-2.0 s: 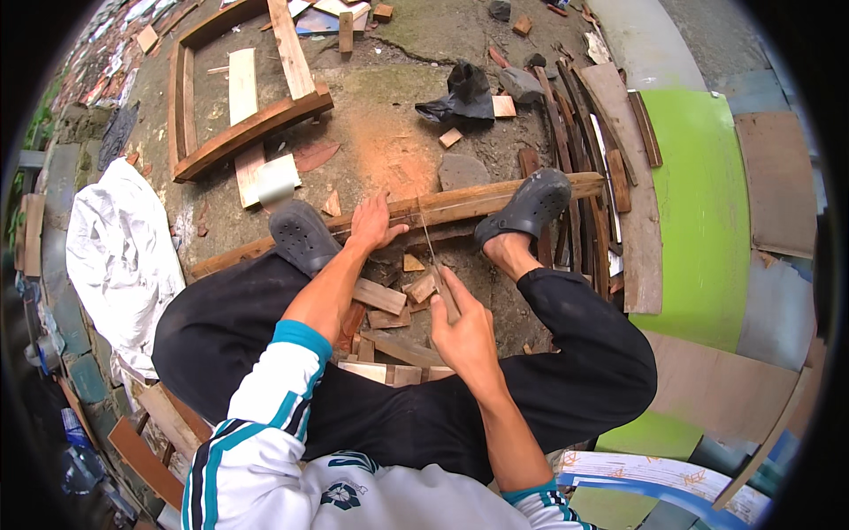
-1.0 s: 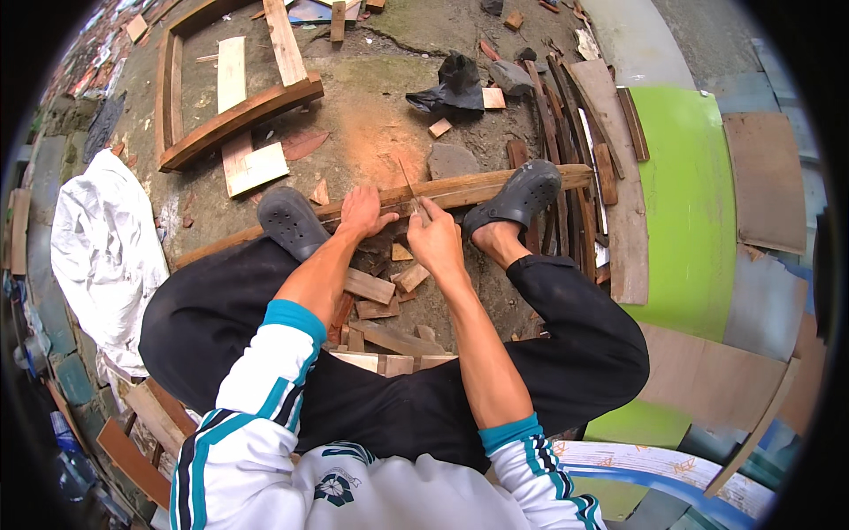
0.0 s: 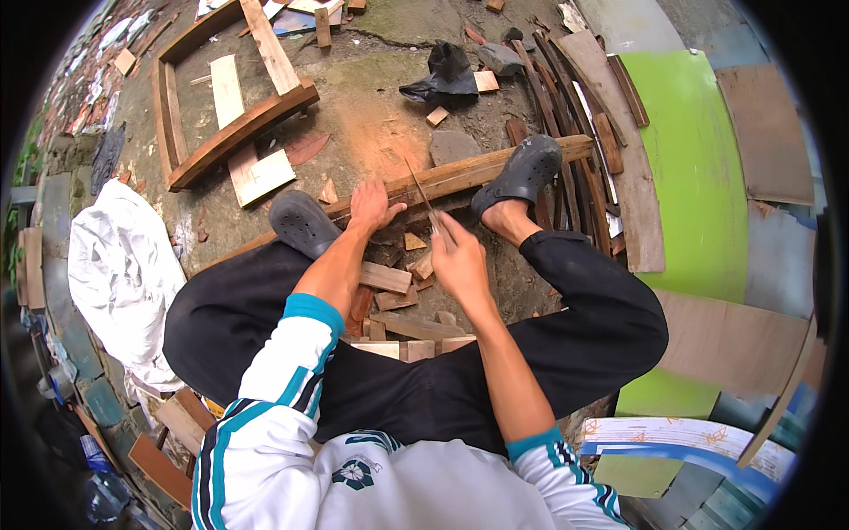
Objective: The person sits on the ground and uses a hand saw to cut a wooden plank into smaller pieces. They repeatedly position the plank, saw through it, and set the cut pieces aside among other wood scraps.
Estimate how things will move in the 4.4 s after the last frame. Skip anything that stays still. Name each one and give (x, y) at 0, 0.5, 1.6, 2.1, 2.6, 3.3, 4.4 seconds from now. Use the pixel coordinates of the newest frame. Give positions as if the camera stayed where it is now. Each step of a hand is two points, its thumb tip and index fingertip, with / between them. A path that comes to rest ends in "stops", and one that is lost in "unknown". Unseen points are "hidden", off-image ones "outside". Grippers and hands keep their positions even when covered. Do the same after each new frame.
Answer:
hand saw with wooden handle: (428, 207) (430, 193) (438, 243) (434, 239) (431, 234) (427, 212) (423, 189)
right hand: (439, 231)/(442, 210) (428, 215)/(435, 199) (453, 264)/(449, 247) (450, 277)/(447, 256) (445, 271)/(444, 251) (439, 233)/(437, 219) (441, 222)/(443, 207)

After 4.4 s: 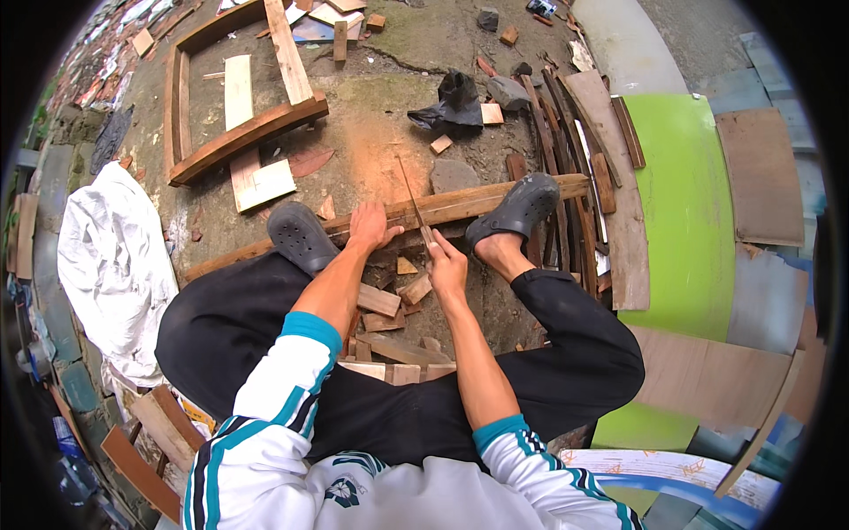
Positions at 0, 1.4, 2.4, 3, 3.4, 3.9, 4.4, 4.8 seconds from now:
hand saw with wooden handle: (418, 216) (428, 276) (417, 251) (426, 277) (417, 225) (414, 212) (422, 220) (422, 260)
left hand: (403, 232)/(381, 207) (391, 237)/(368, 214) (388, 234)/(365, 212) (387, 234)/(363, 213) (391, 232)/(367, 209) (400, 229)/(374, 206) (393, 227)/(367, 211) (389, 232)/(364, 213)
right hand: (433, 250)/(436, 235) (438, 315)/(438, 296) (429, 294)/(428, 278) (432, 321)/(431, 300) (425, 266)/(423, 249) (418, 229)/(419, 217) (422, 256)/(422, 242) (428, 306)/(427, 284)

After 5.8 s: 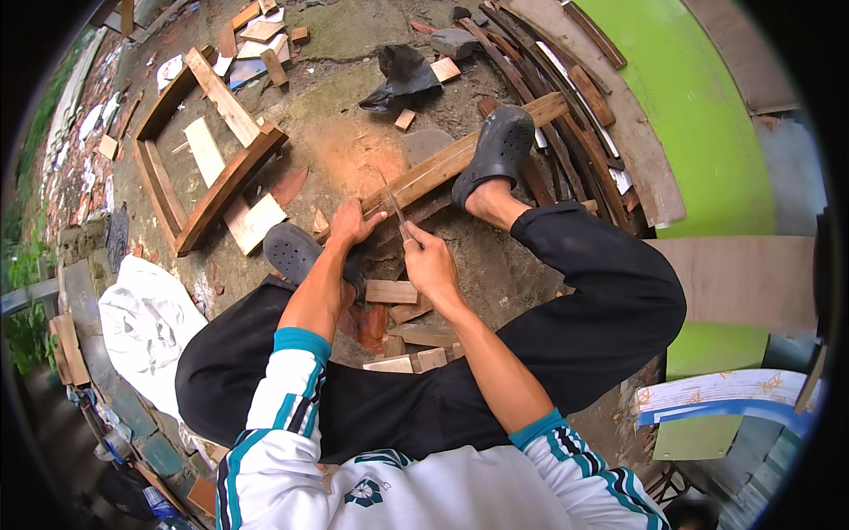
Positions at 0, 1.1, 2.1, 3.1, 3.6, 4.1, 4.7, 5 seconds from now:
hand saw with wooden handle: (399, 215) (413, 256) (417, 262) (418, 260) (412, 249) (414, 253) (419, 262) (394, 201)
right hand: (408, 244)/(409, 227) (423, 288)/(428, 256) (430, 300)/(433, 269) (426, 299)/(429, 267) (423, 288)/(427, 258) (421, 287)/(424, 253) (432, 306)/(435, 275) (401, 228)/(407, 204)

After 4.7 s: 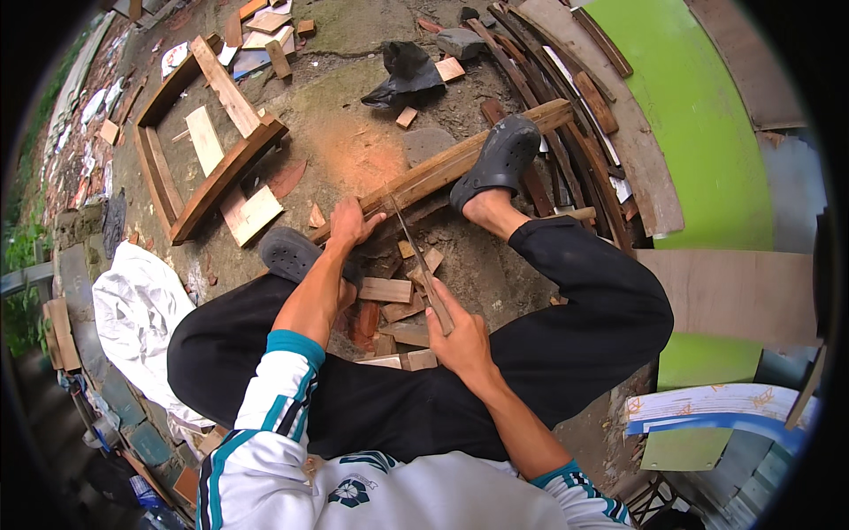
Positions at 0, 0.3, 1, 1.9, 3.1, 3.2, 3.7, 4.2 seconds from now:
hand saw with wooden handle: (419, 261) (398, 196) (412, 247) (402, 192) (401, 191) (398, 190) (402, 198) (427, 264)
left hand: (384, 216)/(356, 205) (390, 213)/(362, 198) (387, 217)/(359, 205) (397, 211)/(371, 197) stops
right hand: (430, 307)/(434, 275) (403, 225)/(411, 201) (419, 288)/(426, 261) (411, 228)/(418, 210) (407, 220)/(413, 199) (411, 224)/(418, 203) (414, 234)/(420, 211) (447, 315)/(454, 285)

